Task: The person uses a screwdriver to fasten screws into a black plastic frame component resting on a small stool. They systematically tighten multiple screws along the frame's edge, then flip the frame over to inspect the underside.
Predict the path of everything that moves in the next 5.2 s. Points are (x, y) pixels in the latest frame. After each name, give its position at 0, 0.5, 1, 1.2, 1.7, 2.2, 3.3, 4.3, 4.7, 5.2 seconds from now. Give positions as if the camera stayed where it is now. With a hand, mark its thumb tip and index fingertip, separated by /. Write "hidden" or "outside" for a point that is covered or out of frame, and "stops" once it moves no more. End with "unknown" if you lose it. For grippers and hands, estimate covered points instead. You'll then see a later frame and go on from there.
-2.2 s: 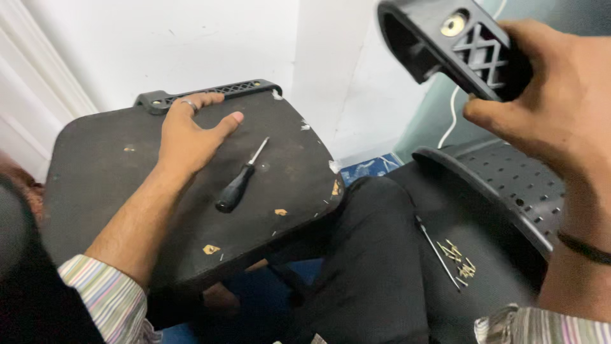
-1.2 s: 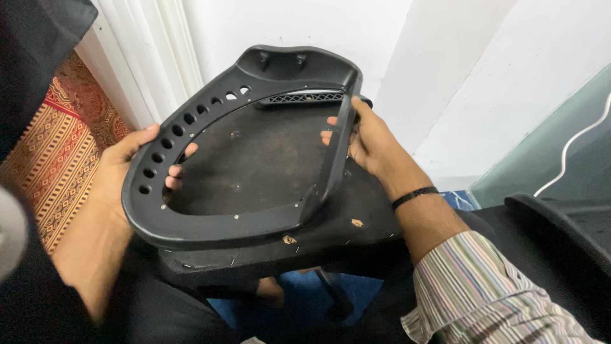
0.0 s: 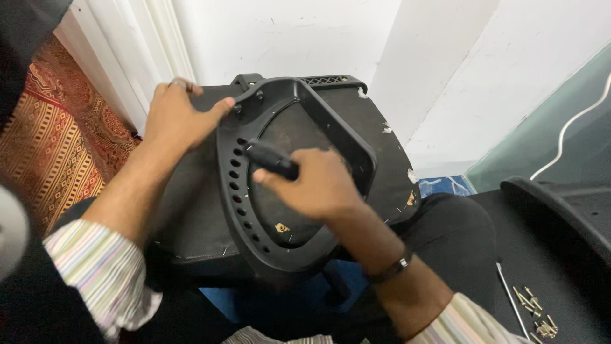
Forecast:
black plastic armrest frame with holes: (336, 129) (294, 115) (216, 134) (211, 130) (239, 152) (274, 105) (238, 143) stops
black-handled screwdriver: (279, 163) (266, 219) (271, 168) (230, 200) (307, 127) (211, 126) (172, 159) (176, 162) (172, 159) (184, 150)
left hand: (231, 103)/(192, 91) (204, 120)/(188, 123) (212, 194)/(211, 223) (138, 176)/(140, 196) (201, 195)/(193, 198) (205, 204)/(203, 194) (183, 182)/(186, 166) (192, 184)/(189, 172) (191, 179)/(184, 170) (200, 170)/(193, 151)
right hand: (264, 179)/(295, 188) (276, 255)/(281, 227) (251, 201)/(278, 187) (227, 230)/(240, 203) (308, 141)/(309, 154) (199, 125)/(218, 59) (154, 149)/(134, 118) (245, 36)/(240, 2) (245, 50)/(244, 9) (196, 110)/(196, 56)

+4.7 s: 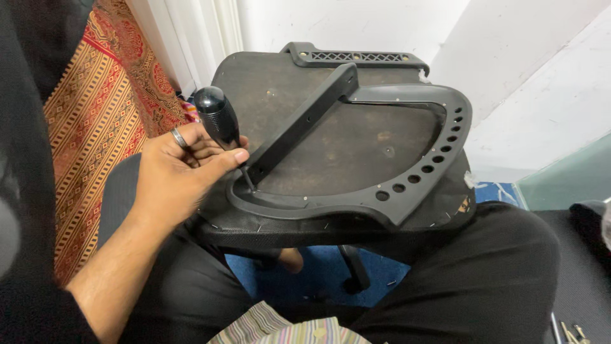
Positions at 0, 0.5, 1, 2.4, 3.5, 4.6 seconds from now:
black-handled screwdriver: (225, 132) (239, 124) (255, 110) (237, 139) (245, 124) (243, 130)
left hand: (242, 155)/(236, 145) (253, 148)/(247, 126) (263, 155)/(246, 145) (257, 160)/(252, 139) (253, 147)/(249, 122) (255, 149)/(247, 123)
right hand: (334, 16)/outside (266, 82)/(273, 19) (232, 122)/(219, 79) (218, 119)/(206, 81) (236, 108)/(224, 70) (232, 111)/(221, 66)

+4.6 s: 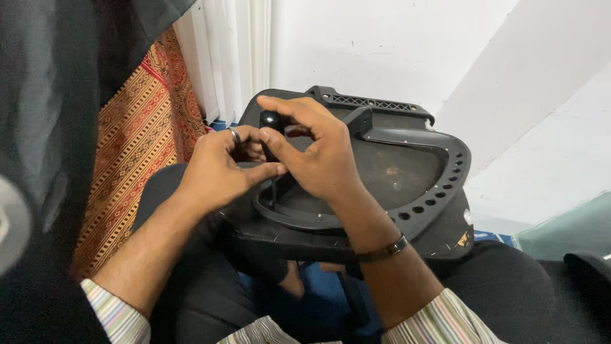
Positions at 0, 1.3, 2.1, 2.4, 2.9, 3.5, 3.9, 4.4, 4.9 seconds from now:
black-handled screwdriver: (271, 151) (281, 149) (291, 155) (285, 147) (280, 150) (234, 103) (233, 105) (235, 106) (238, 109)
left hand: (278, 169)/(273, 146) (285, 171)/(276, 152) (292, 178)/(280, 170) (287, 179)/(288, 171) (279, 188)/(270, 176) (245, 115)/(250, 120) (245, 113)/(247, 122) (246, 116)/(250, 121) (248, 119)/(253, 122)
right hand: (266, 134)/(263, 99) (276, 131)/(272, 96) (293, 136)/(292, 100) (286, 145)/(287, 99) (276, 147)/(275, 96) (275, 187)/(279, 184) (273, 205)/(280, 207) (269, 205)/(277, 208) (271, 203)/(275, 208)

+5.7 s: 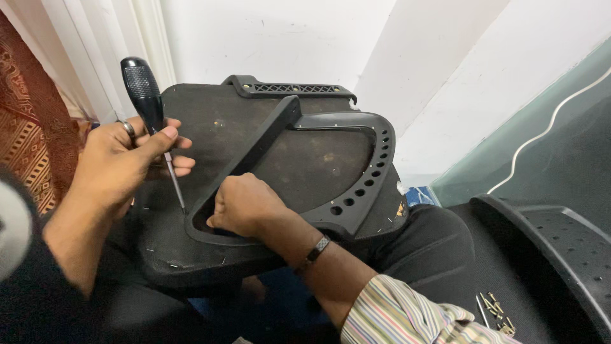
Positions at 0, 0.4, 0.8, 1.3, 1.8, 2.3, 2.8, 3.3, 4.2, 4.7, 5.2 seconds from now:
black-handled screwdriver: (153, 119) (149, 119) (152, 123) (145, 118) (143, 117) (131, 112) (193, 178) (181, 183) (179, 184) (178, 184) (180, 175)
left hand: (170, 131)/(176, 130) (165, 131)/(172, 131) (167, 132)/(175, 134) (164, 128)/(171, 129) (164, 129)/(171, 132) (151, 124)/(159, 126) (208, 183)/(195, 209) (213, 193)/(190, 203) (212, 194)/(186, 205) (212, 193)/(190, 202) (211, 198)/(183, 199)

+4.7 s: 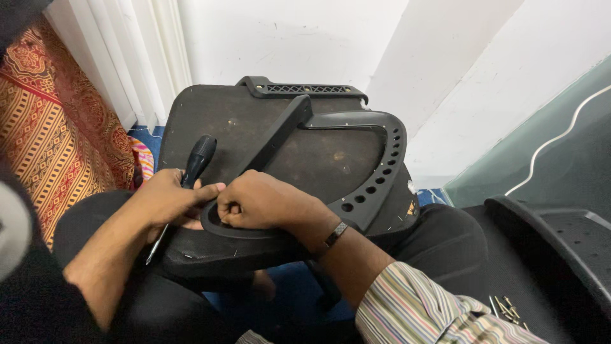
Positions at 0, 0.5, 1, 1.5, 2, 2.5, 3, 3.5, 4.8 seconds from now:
black plastic armrest frame with holes: (266, 147) (270, 147) (259, 158) (260, 157) (259, 157) (257, 158) (257, 158) (253, 161) (248, 160)
black-handled screwdriver: (190, 178) (192, 169) (186, 176) (188, 175) (190, 179) (199, 142) (288, 121) (303, 121) (284, 148)
small screw: hidden hidden (262, 199) (249, 207) (278, 194) (308, 180) (308, 180) (308, 180) hidden
left hand: (221, 187)/(201, 196) (221, 191)/(195, 192) (215, 186)/(196, 198) (216, 186)/(198, 198) (221, 187)/(202, 203) (221, 154)/(214, 163) (278, 182)/(262, 169) (250, 220)/(273, 256) (252, 209)/(266, 226)
right hand: (227, 215)/(229, 218) (230, 215)/(231, 215) (264, 195)/(259, 195) (257, 200)/(258, 203) (257, 199)/(261, 203) (286, 153)/(289, 151) (290, 98)/(296, 50) (305, 98)/(315, 58) (276, 130)/(288, 90)

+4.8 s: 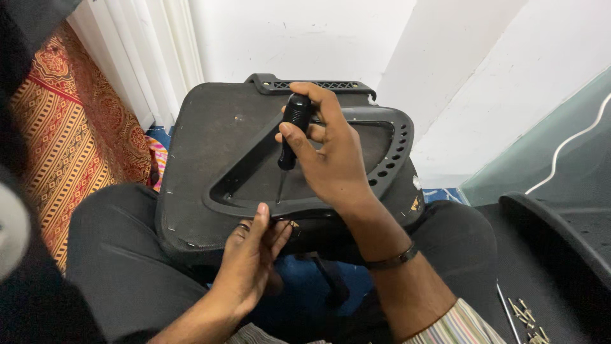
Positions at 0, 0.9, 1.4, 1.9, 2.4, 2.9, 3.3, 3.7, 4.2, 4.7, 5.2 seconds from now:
black plastic armrest frame with holes: (256, 158) (244, 166) (249, 166) (242, 171) (248, 168) (250, 163) stops
black-handled screwdriver: (290, 143) (267, 153) (274, 151) (265, 162) (272, 157) (281, 158) (286, 156) (282, 154) stops
right hand: (282, 126)/(293, 87) (250, 144)/(254, 99) (263, 135)/(264, 94) (248, 150)/(248, 114) (266, 132)/(263, 109) (271, 125)/(271, 109) (280, 114)/(281, 103) (278, 114)/(278, 102) (271, 115)/(273, 99) stops

